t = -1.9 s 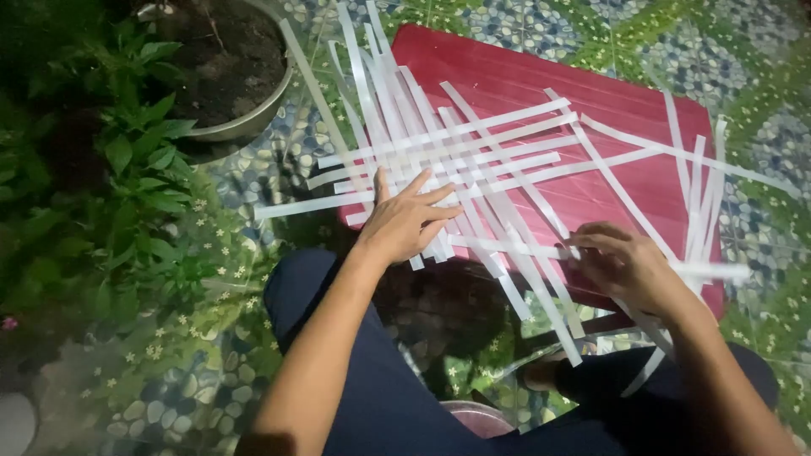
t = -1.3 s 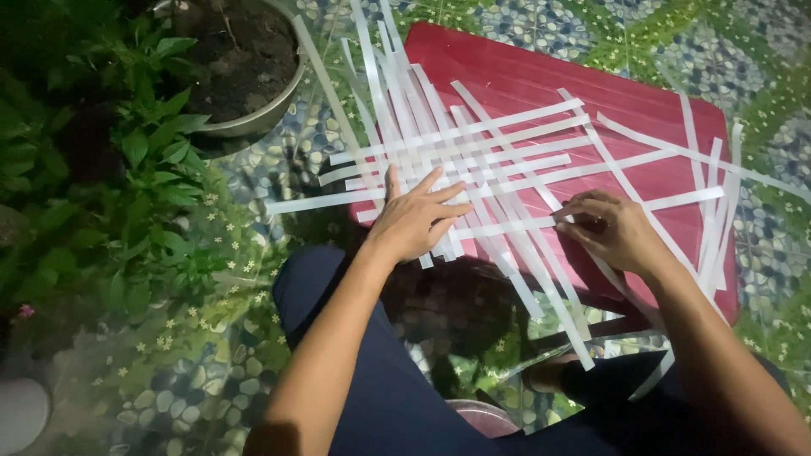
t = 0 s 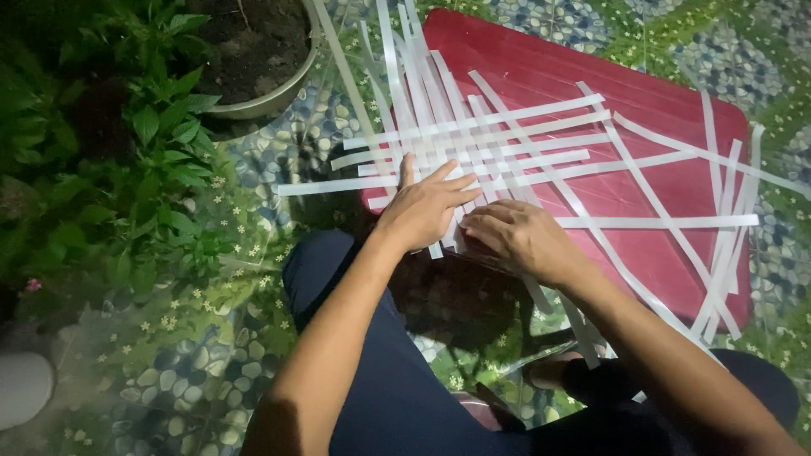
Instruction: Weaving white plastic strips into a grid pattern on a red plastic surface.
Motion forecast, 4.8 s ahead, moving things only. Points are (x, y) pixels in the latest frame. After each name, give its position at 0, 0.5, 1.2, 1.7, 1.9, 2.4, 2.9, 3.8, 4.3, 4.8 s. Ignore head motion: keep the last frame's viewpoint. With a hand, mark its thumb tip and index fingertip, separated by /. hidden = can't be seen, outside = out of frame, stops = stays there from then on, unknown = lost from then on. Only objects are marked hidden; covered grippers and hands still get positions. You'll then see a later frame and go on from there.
white plastic strip: (608, 223) (610, 261) (608, 245) (608, 248) (607, 246) (602, 245) (597, 239) (599, 247) (592, 240) (585, 230)
left hand: (450, 202)/(483, 193) (450, 203)/(482, 192) (448, 201)/(482, 193) (450, 203)/(481, 191) (447, 202)/(483, 191) (442, 200)/(479, 189) (433, 192)/(475, 174) (420, 205)/(472, 190) (424, 202)/(476, 191) (431, 199)/(479, 190)
right hand: (467, 235)/(472, 228) (476, 219)/(483, 217) (480, 244)/(474, 195) (480, 234)/(467, 215) (477, 235)/(470, 214) (481, 238)/(482, 207) (473, 243)/(469, 202) (596, 272)/(580, 230) (600, 252)/(589, 236) (585, 243)/(577, 226)

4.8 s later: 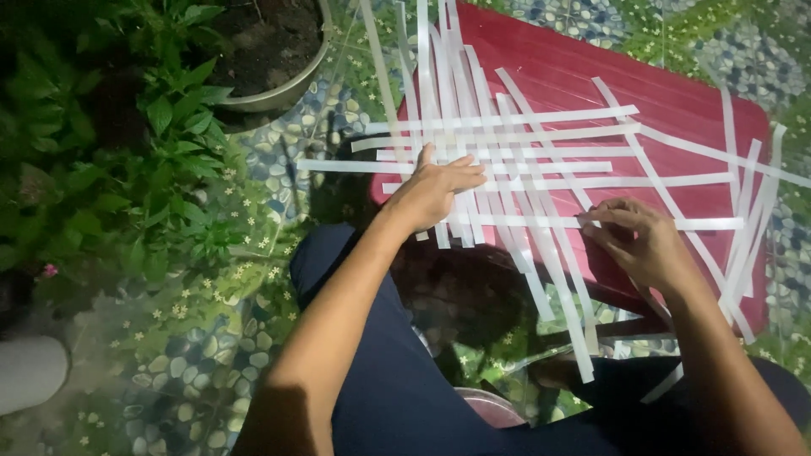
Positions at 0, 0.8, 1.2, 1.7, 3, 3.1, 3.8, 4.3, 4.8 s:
white plastic strip: (592, 222) (592, 218) (589, 216) (597, 215) (575, 225) (575, 225) (580, 236) (580, 246) (579, 256)
left hand: (437, 188)/(485, 179) (440, 131)/(450, 121) (442, 132)/(461, 130) (437, 128)/(457, 124) (428, 127)/(452, 125) stops
right hand: (592, 235)/(584, 218) (594, 232)/(581, 216) (592, 226)/(582, 212) (502, 218)/(485, 205) (442, 229)/(423, 192) (440, 227)/(425, 192) (434, 218)/(429, 197) (432, 212)/(425, 194) (433, 232)/(423, 204)

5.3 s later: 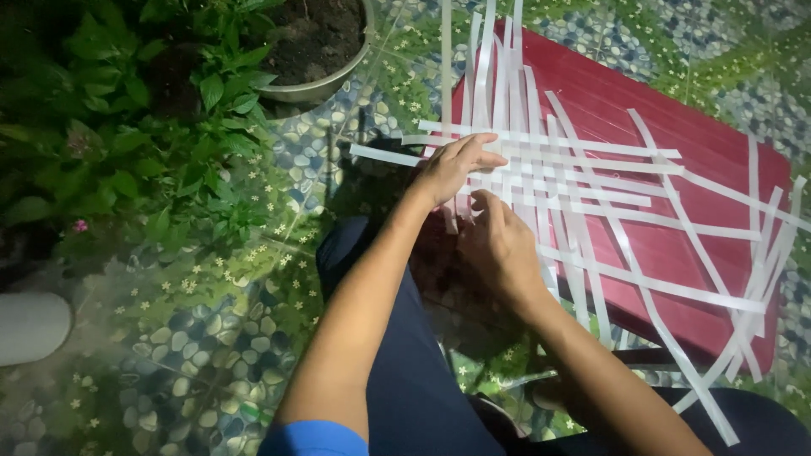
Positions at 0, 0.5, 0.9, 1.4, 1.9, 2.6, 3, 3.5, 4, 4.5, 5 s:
white plastic strip: (615, 272) (603, 286) (592, 278) (592, 278) (612, 286) (615, 254) (614, 239) (620, 221) (627, 211) stops
left hand: (482, 136)/(498, 139) (478, 136)/(498, 139) (479, 136)/(498, 139) (485, 148)/(501, 155) (504, 175)/(513, 171) (505, 173)/(515, 168) (506, 172)/(517, 169) (504, 176)/(516, 170) (513, 217)/(514, 172) (494, 183)/(513, 174) (495, 185)/(512, 175)
right hand: (471, 233)/(477, 194) (468, 222)/(464, 206) (498, 229)/(496, 196) (645, 281)/(638, 250) (642, 311)/(644, 281) (652, 279)/(653, 269) (655, 256)/(653, 250) (647, 232)/(647, 227) (640, 217)/(636, 215) (636, 219)/(633, 215) (553, 236)/(551, 210)

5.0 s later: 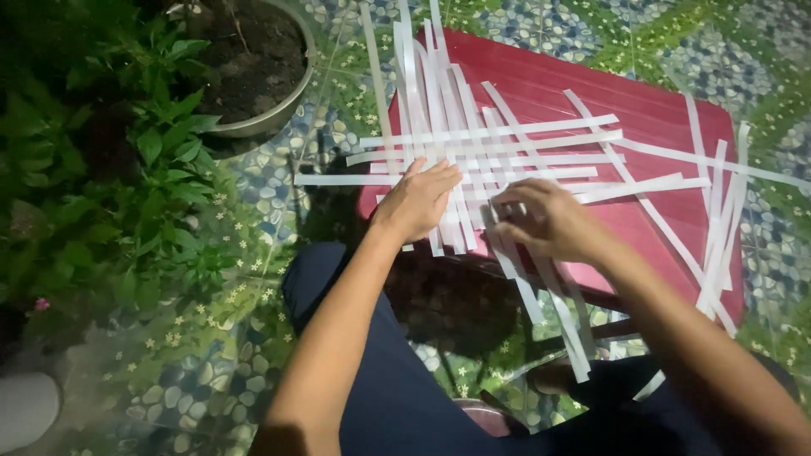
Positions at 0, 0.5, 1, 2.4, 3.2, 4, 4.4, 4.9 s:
right hand: (508, 234)/(501, 208) (485, 236)/(482, 210) (484, 236)/(481, 216) (476, 248)/(468, 220) (474, 240)/(474, 219) (568, 224)/(559, 202) (605, 214)/(592, 198) (602, 214)/(590, 194)

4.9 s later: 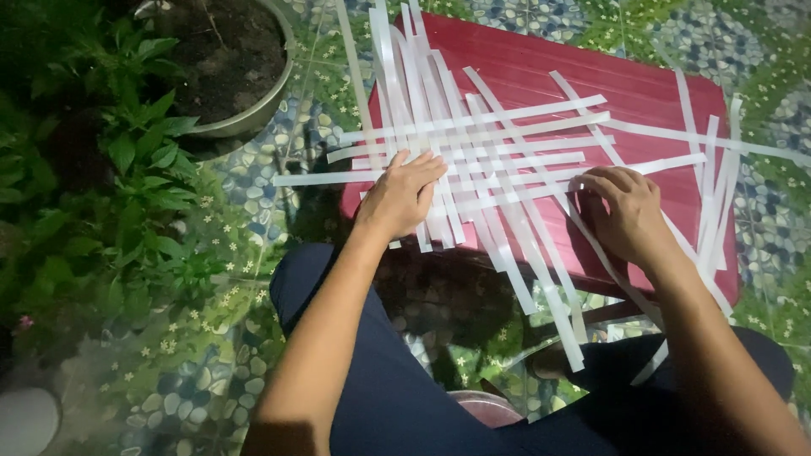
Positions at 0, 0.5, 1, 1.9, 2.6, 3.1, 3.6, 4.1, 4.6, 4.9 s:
white plastic strip: (547, 190) (545, 194) (538, 196) (589, 223) (610, 231) stops
right hand: (593, 200)/(579, 180) (592, 200)/(579, 187) (577, 204)/(566, 186) (659, 227)/(638, 209) (661, 227)/(654, 225) (643, 237)/(630, 225) (637, 239)/(631, 225) (643, 234)/(626, 222) (596, 230)/(585, 206) (490, 265)/(475, 240)

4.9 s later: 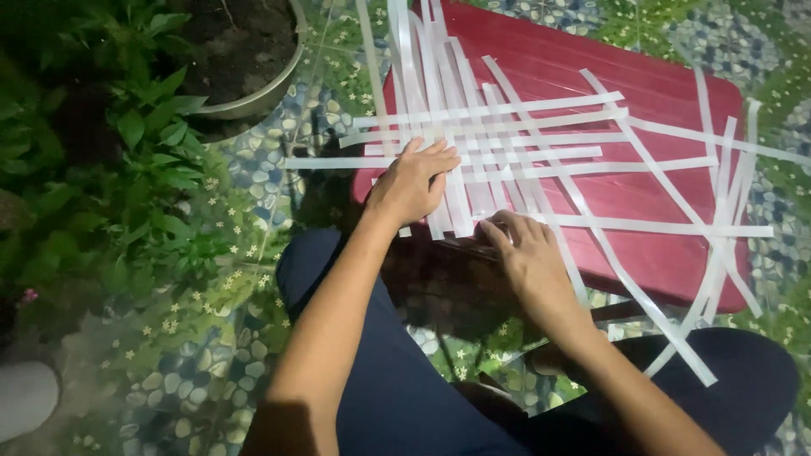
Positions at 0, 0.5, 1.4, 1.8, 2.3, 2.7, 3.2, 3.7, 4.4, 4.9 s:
white plastic strip: (622, 224) (616, 231) (599, 218) (597, 225) (593, 219) (596, 235) (595, 272) stops
left hand: (441, 175)/(460, 163) (440, 176)/(459, 164) (440, 173)/(458, 166) (438, 173)/(456, 166) (440, 173)/(459, 165) (439, 173)/(458, 165) (420, 169)/(454, 147) (419, 166)/(456, 149) (402, 176)/(454, 160) (407, 167)/(451, 166)
right hand: (501, 256)/(487, 230) (479, 246)/(482, 222) (474, 241)/(472, 239) (474, 243)/(469, 232) (483, 253)/(477, 239) (469, 239)/(466, 225) (461, 226)/(463, 196) (468, 240)/(472, 193) (618, 265)/(620, 216) (620, 257)/(611, 235)

